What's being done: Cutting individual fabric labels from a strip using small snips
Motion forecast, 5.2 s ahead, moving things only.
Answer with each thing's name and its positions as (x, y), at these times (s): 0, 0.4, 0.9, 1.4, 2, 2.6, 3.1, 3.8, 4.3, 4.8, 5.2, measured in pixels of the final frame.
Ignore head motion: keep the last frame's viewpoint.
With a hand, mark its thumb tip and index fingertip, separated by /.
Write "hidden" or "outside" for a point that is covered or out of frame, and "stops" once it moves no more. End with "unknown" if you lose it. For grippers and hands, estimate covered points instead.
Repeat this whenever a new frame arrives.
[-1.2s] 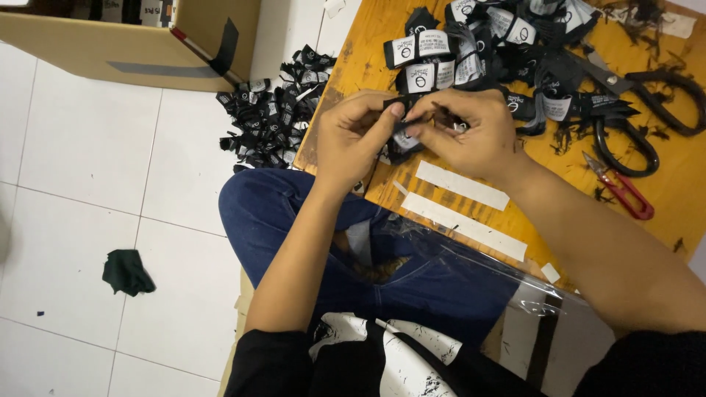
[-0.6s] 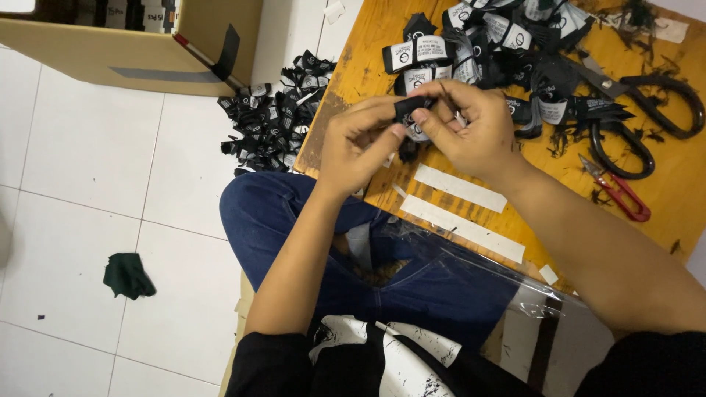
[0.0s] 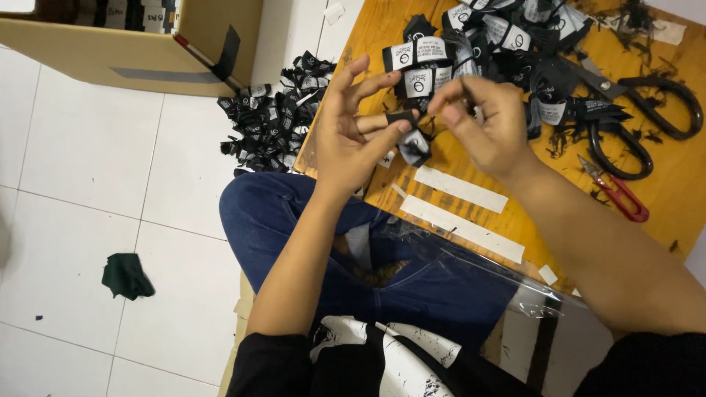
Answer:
black fabric piece with white label: (410, 136) (418, 144) (384, 140) (385, 140) (383, 135) (391, 136) stops
small dark metal snips: (471, 107) (466, 114) (434, 115) (425, 117) (424, 119) (423, 123) (422, 123) (422, 120) (421, 125) stops
left hand: (404, 126)/(360, 57) (422, 145)/(397, 72) (399, 119)/(403, 122) (395, 108)/(407, 107) (387, 116)/(401, 116) (401, 118)/(403, 118) (402, 121)/(405, 118) (397, 120)/(401, 93) (398, 124)/(370, 70) (402, 126)/(375, 69) (402, 127)/(377, 71)
right hand: (443, 110)/(434, 114) (419, 128)/(423, 123) (442, 96)/(432, 143) (433, 99)/(445, 151) (430, 98)/(443, 152) (426, 100)/(449, 153) (422, 102)/(451, 152) (428, 100)/(454, 151) (425, 111)/(449, 153) stops

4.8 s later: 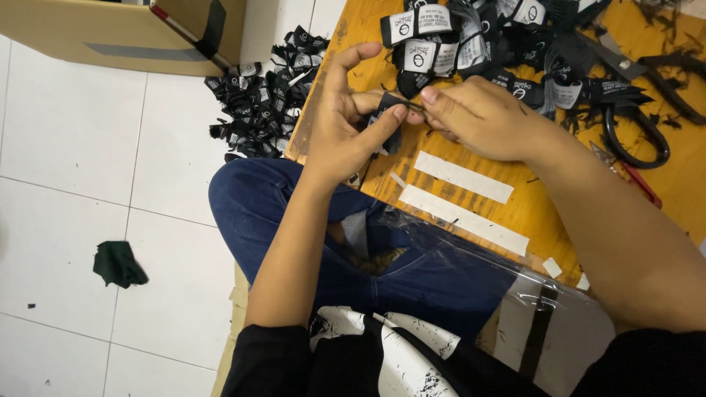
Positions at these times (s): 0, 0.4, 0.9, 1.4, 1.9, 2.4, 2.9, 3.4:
black fabric piece with white label: (388, 122) (389, 122) (392, 122) (394, 122) (395, 122) (400, 123) stops
left hand: (403, 109)/(372, 45) (403, 110)/(374, 47) (405, 112)/(376, 48) (408, 112)/(383, 47) (409, 111)/(383, 47) (412, 116)/(386, 43) (417, 118)/(389, 37) (418, 117)/(393, 38)
right hand: (427, 93)/(452, 139) (426, 94)/(450, 139) (428, 93)/(447, 138) (426, 93)/(445, 138) (425, 92)/(446, 137) (426, 93)/(454, 138) (422, 93)/(429, 139) (423, 91)/(424, 133)

